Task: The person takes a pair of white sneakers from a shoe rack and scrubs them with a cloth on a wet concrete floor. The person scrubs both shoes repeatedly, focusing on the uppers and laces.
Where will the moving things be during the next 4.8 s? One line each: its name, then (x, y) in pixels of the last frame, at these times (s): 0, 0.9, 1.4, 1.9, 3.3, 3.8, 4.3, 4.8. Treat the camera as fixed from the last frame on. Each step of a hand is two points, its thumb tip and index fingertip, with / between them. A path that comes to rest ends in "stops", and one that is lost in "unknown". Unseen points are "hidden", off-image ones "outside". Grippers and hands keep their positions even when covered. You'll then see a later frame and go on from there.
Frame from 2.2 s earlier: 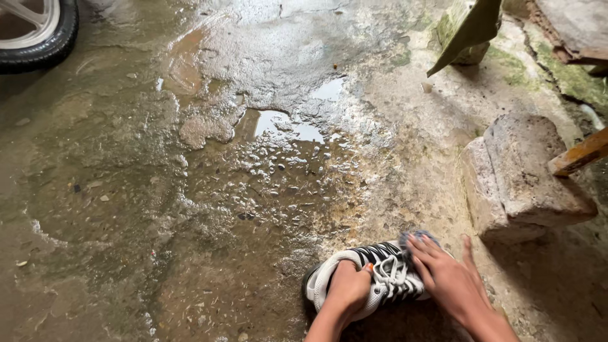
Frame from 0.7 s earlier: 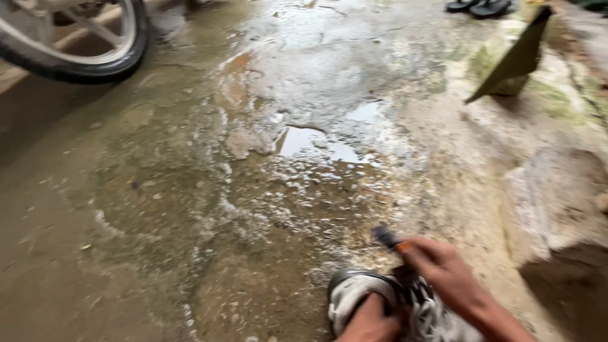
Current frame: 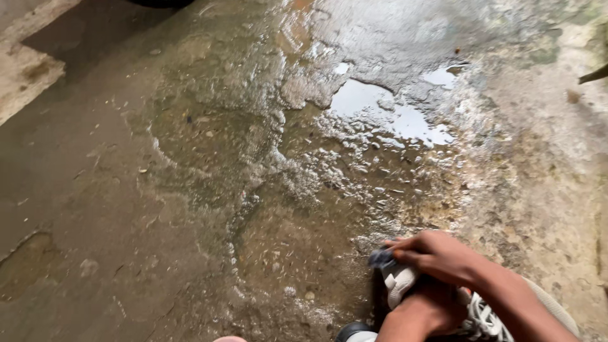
white sneaker with black stripes: (470, 309) (457, 298) (462, 304) (470, 305) (472, 253) (464, 254) (478, 285) (474, 299)
dark blue-grey cloth: (384, 257) (404, 243) (433, 249) (564, 317) (473, 231) (506, 247) (536, 316) (520, 316)
left hand: (465, 303)/(455, 287) (450, 304)/(447, 286) (455, 297)/(441, 289) (480, 288)/(441, 292) (426, 224)/(426, 222) (428, 236)/(431, 234) (423, 278)/(431, 276) (478, 266)/(439, 275)
right hand: (395, 261)/(389, 258) (414, 249)/(424, 255) (445, 255)/(446, 257) (590, 327)/(582, 314) (456, 268)/(443, 232) (474, 277)/(480, 242) (547, 327)/(546, 313) (513, 325)/(501, 296)

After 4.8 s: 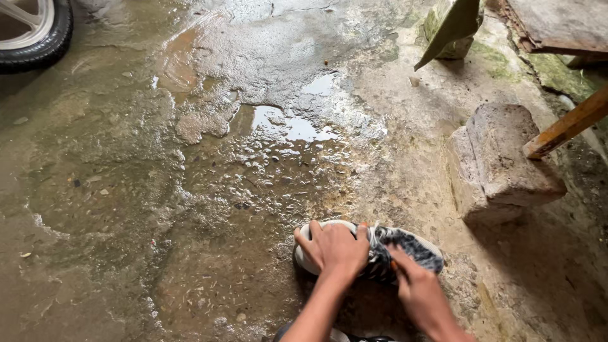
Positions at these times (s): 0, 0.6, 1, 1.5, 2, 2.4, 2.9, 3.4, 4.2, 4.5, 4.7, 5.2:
dark blue-grey cloth: (410, 253) (423, 266) (410, 281) (407, 246) (410, 253) (385, 234) (372, 241) (357, 234) (414, 259) (412, 277) (424, 275) (412, 274)
left hand: (367, 225)/(345, 244) (358, 239)/(348, 250) (359, 240)/(348, 256) (360, 242)/(347, 253) (359, 243)/(347, 255) (358, 248)/(343, 254) (359, 246)/(342, 255) (356, 247)/(341, 251) (359, 249)/(345, 265) stops
right hand: (408, 262)/(395, 243) (431, 289)/(413, 266) (429, 286)/(417, 273) (405, 261)/(396, 244) (429, 259)/(410, 242) (390, 244)/(380, 228) (391, 244)/(381, 232) (361, 236)/(354, 225) (411, 278)/(402, 259) (417, 287)/(402, 274) (439, 273)/(429, 271) (424, 298)/(417, 297)

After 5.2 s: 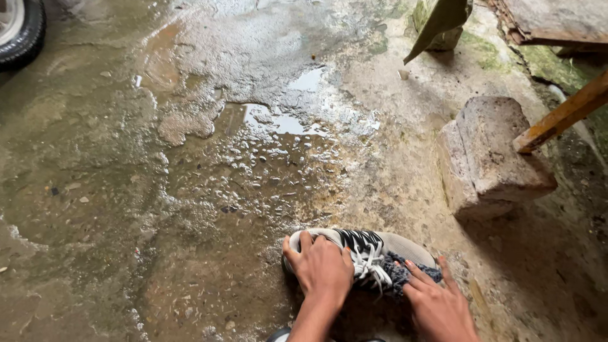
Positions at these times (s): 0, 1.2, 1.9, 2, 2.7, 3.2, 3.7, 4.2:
dark blue-grey cloth: (407, 273) (412, 268) (406, 282) (407, 255) (418, 278) (403, 286) (418, 277) (400, 284)
right hand: (418, 297)/(412, 296) (413, 292)/(392, 266) (438, 303)/(413, 279) (434, 283)/(409, 255) (447, 307)/(414, 273) (425, 310)/(399, 281) (456, 310)/(416, 275) (433, 297)/(399, 278)

